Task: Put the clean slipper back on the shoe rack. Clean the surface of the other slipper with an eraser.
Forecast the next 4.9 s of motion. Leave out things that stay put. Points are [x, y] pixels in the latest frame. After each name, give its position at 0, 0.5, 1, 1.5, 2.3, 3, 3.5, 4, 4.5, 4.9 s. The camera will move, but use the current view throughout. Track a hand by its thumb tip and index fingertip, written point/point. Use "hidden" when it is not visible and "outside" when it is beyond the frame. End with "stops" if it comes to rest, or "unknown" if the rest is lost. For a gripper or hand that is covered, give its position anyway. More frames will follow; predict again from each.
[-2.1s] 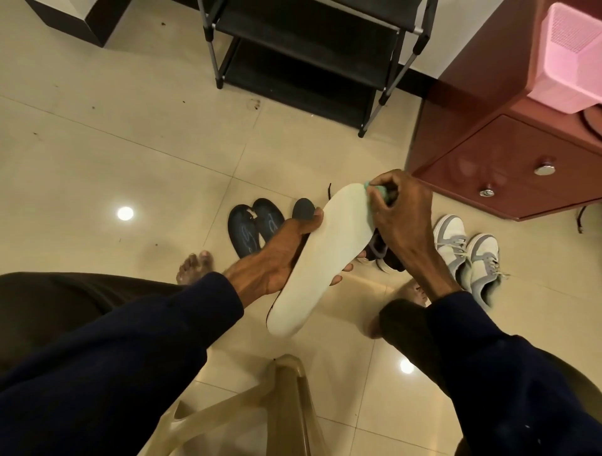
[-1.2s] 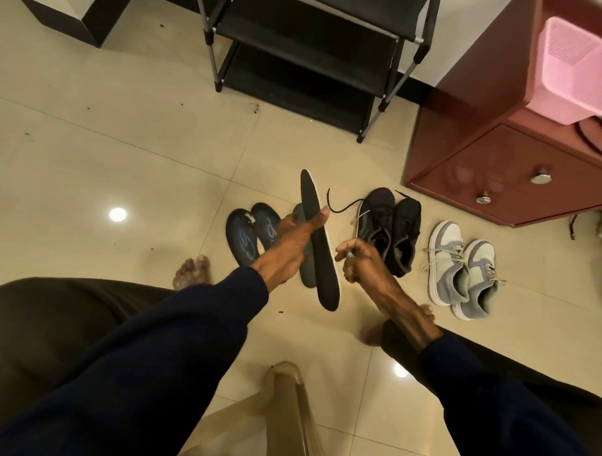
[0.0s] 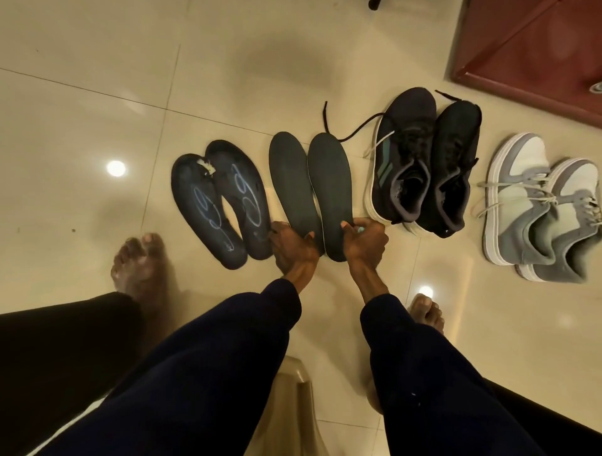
dark grey insole with white underside: [332, 195] [330, 176] outside hidden outside outside stops
plain dark grey insole: [295, 188] [274, 166] hidden hidden outside outside stops
small teal eraser: [359, 228] [370, 223] [373, 31] hidden outside outside outside [268, 185] [264, 214] [236, 200]
left hand: [314, 233]/[286, 227] [285, 227]/[277, 223] [72, 25]/[74, 39] unknown
right hand: [345, 221]/[354, 222] [346, 209]/[352, 207] outside/[314, 6] unknown

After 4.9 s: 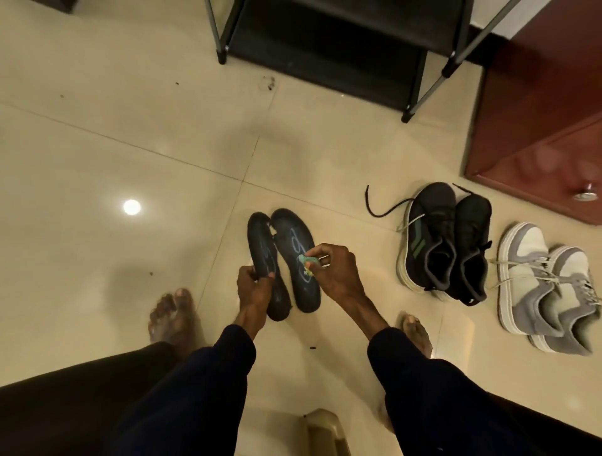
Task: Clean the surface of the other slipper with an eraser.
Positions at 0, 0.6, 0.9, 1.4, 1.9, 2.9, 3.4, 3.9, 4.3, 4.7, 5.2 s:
torn black insole with blue pattern: [266, 263] [244, 208] [243, 239] [259, 257] [268, 260] [233, 286] [231, 284] [234, 284] [239, 285] [239, 281] [249, 277]
small teal eraser: [309, 261] [250, 238] [234, 265] [226, 280] [255, 282] [258, 216] [201, 290] [227, 247] [222, 264] [229, 264] [282, 219]
left hand: [274, 275]/[263, 271] [159, 179]/[277, 202] [87, 192]/[253, 224] [191, 195]/[279, 232] [233, 198]/[300, 231] [158, 208]/[251, 233] [173, 200]/[256, 237] [165, 197]/[257, 236] [181, 195]/[267, 236] [182, 195]/[262, 233] [189, 199]/[272, 233]
right hand: [305, 260]/[306, 254] [262, 260]/[235, 216] [245, 286]/[258, 227] [240, 312]/[222, 292] [274, 310]/[254, 286] [269, 225]/[253, 204] [222, 305]/[209, 294] [247, 267]/[229, 252] [245, 277]/[223, 260] [245, 280]/[236, 269] [303, 237]/[291, 220]

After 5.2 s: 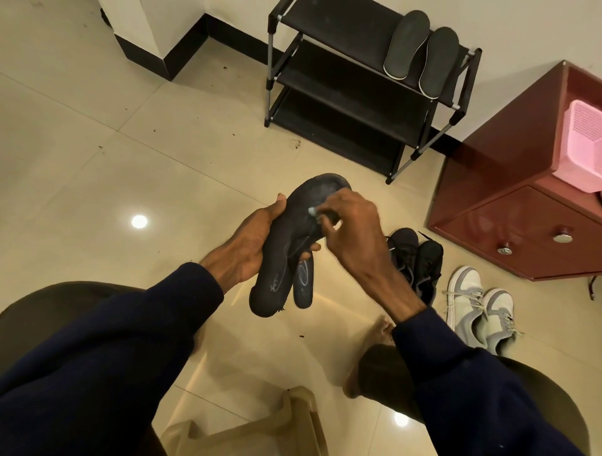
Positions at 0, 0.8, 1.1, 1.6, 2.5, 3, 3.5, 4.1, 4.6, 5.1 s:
torn black insole with blue pattern: [289, 244] [291, 246] [286, 251] [292, 258] [293, 259] stops
small teal eraser: [314, 212] [313, 210] [285, 226] [316, 211] [335, 199] [347, 190] [320, 203] [344, 199] [324, 194] [325, 200]
left hand: [285, 196]/[309, 217] [291, 206]/[310, 215] [286, 195]/[309, 213] [295, 209]/[318, 218] [298, 210]/[322, 223] [293, 206]/[325, 217] [294, 207]/[319, 219] [300, 210]/[325, 223] [296, 208]/[322, 220] [296, 208]/[326, 218]
right hand: [321, 220]/[318, 213] [320, 214]/[313, 203] [290, 234]/[288, 225] [321, 207]/[319, 199] [332, 198]/[329, 191] [343, 191]/[342, 183] [320, 206]/[317, 195] [343, 197]/[339, 190] [323, 197]/[322, 185] [323, 200]/[324, 191]

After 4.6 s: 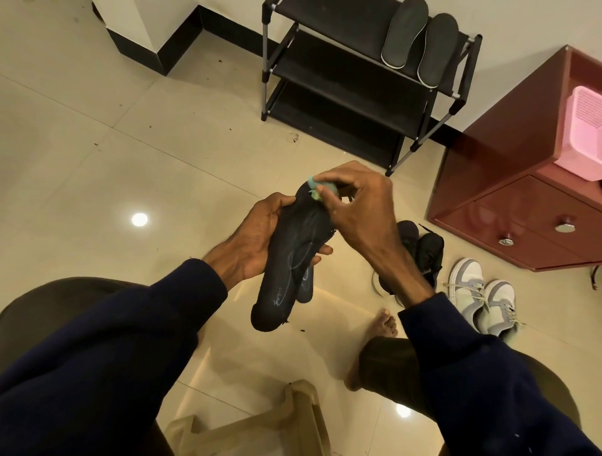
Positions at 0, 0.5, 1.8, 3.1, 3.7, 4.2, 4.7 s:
small teal eraser: [321, 187] [322, 193] [330, 195] [321, 199] [326, 205] [323, 214] [292, 240]
left hand: [293, 201]/[320, 213] [293, 202]/[323, 211] [292, 206]/[320, 218] [294, 202]/[317, 211] [290, 194]/[315, 211] [287, 192]/[311, 211] [284, 191]/[308, 211]
right hand: [320, 190]/[319, 178] [320, 193]/[321, 184] [330, 196]/[329, 190] [319, 197]/[320, 189] [323, 207]/[323, 199] [311, 224]/[307, 218] [289, 245]/[286, 239]

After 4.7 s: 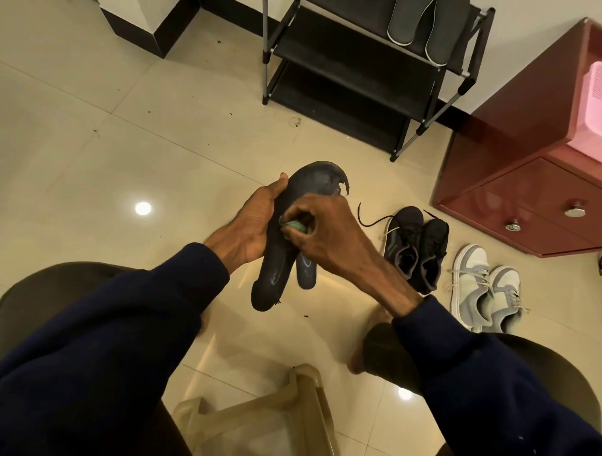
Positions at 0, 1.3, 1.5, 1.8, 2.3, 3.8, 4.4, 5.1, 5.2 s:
small teal eraser: [294, 226] [296, 210] [303, 205] [322, 195] [330, 192] [296, 214] [329, 196] [304, 207] [315, 199]
right hand: [292, 230]/[289, 224] [308, 212]/[299, 209] [298, 208]/[302, 208] [318, 199]/[317, 191] [330, 196]/[323, 191] [293, 220]/[291, 214] [322, 199]/[324, 191] [303, 205]/[304, 199] [310, 197]/[312, 192]

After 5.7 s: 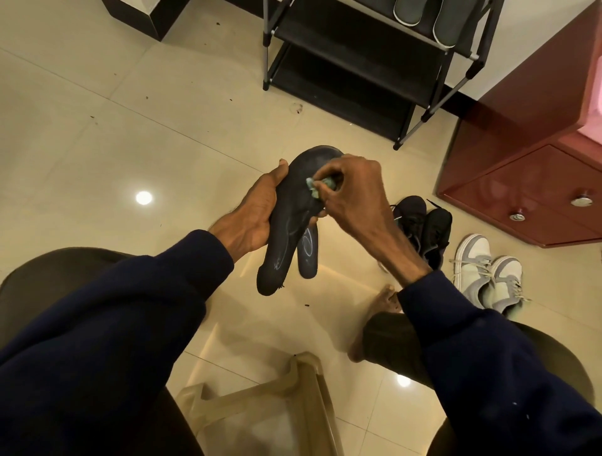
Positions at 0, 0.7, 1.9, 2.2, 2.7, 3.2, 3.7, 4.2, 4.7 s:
small teal eraser: [319, 185] [310, 204] [335, 190] [303, 207] [299, 200] [323, 194] [335, 182] [324, 183] [314, 198]
right hand: [321, 182]/[320, 178] [302, 205]/[300, 203] [329, 192]/[331, 182] [299, 206]/[301, 200] [301, 204]/[299, 198] [320, 200]/[320, 190] [331, 185]/[330, 177] [311, 192]/[312, 184] [308, 203]/[305, 194]

